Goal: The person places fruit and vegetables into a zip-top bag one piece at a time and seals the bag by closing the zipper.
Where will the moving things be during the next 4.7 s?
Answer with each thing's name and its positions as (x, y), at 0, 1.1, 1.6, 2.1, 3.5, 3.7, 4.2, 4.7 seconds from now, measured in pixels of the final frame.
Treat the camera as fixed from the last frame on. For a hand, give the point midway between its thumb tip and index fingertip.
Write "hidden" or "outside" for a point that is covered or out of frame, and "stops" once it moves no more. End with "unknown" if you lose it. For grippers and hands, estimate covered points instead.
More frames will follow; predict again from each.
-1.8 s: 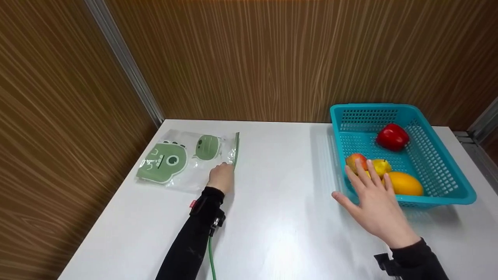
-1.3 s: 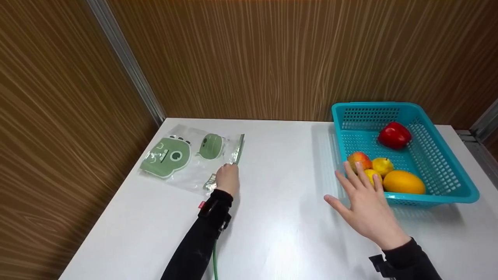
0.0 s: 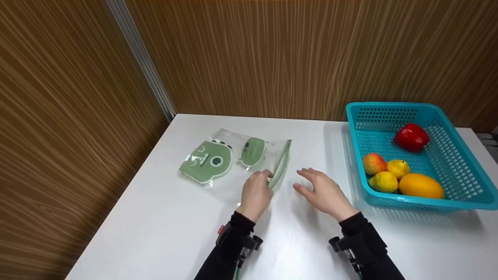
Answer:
clear zip-top bag with green cartoon print: (236, 165) (258, 167) (260, 161) (262, 159) stops
left hand: (273, 181) (293, 185) (280, 177) (261, 163) (272, 168) stops
right hand: (301, 177) (306, 172) (311, 172) (313, 171) (323, 164) (337, 163) (383, 162) (420, 161)

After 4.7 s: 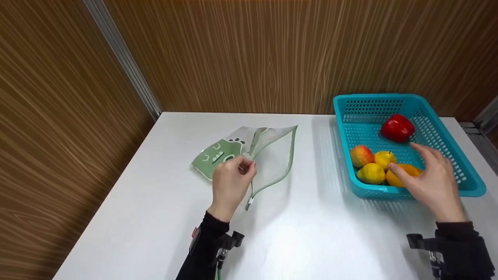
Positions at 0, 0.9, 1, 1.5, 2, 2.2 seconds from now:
orange-yellow mango: (405, 174) (405, 174) (405, 174) (402, 174) (406, 162) (408, 150)
right hand: (406, 151) (407, 163) (405, 165) (398, 172) (406, 163) (407, 149)

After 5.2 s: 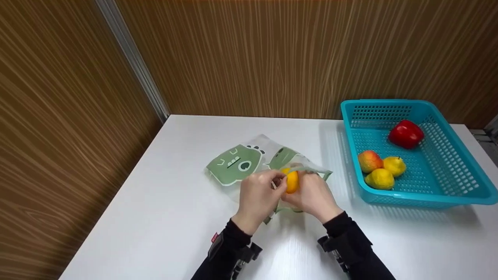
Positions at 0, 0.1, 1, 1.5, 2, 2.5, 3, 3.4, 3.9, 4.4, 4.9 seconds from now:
left hand: (289, 176) (289, 177) (290, 176) (283, 171) stops
right hand: (289, 183) (285, 182) (284, 187) (286, 180) (300, 188) (342, 163) (379, 156) (387, 157) (380, 166) (376, 174) (377, 179)

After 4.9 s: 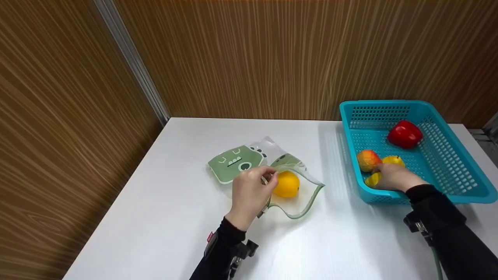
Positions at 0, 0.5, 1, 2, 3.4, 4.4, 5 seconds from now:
yellow pear: (375, 180) (377, 166) (377, 159) (325, 185) (296, 200) (286, 188) (287, 188)
right hand: (376, 180) (376, 165) (376, 161) (325, 184) (296, 200) (286, 185) (288, 185)

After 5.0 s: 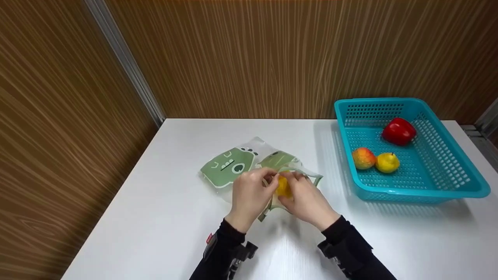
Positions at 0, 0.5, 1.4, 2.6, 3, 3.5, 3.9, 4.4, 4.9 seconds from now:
yellow pear: (387, 163) (387, 163) (387, 163) (387, 163) (386, 163) (381, 165) (388, 175) (392, 177) (390, 159)
right hand: (285, 184) (291, 189) (325, 170) (390, 155) (387, 159) (382, 163) (384, 172) (386, 177) (389, 166)

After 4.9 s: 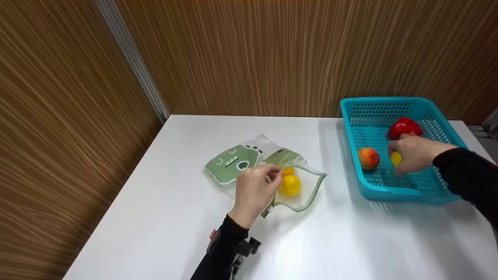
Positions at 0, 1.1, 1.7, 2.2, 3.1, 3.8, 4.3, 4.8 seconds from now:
yellow pear: (397, 159) (360, 170) (328, 181) (315, 193) (297, 191) (289, 183) (287, 183) (291, 187)
right hand: (394, 166) (355, 173) (323, 182) (311, 194) (297, 188) (286, 178) (287, 181) (294, 187)

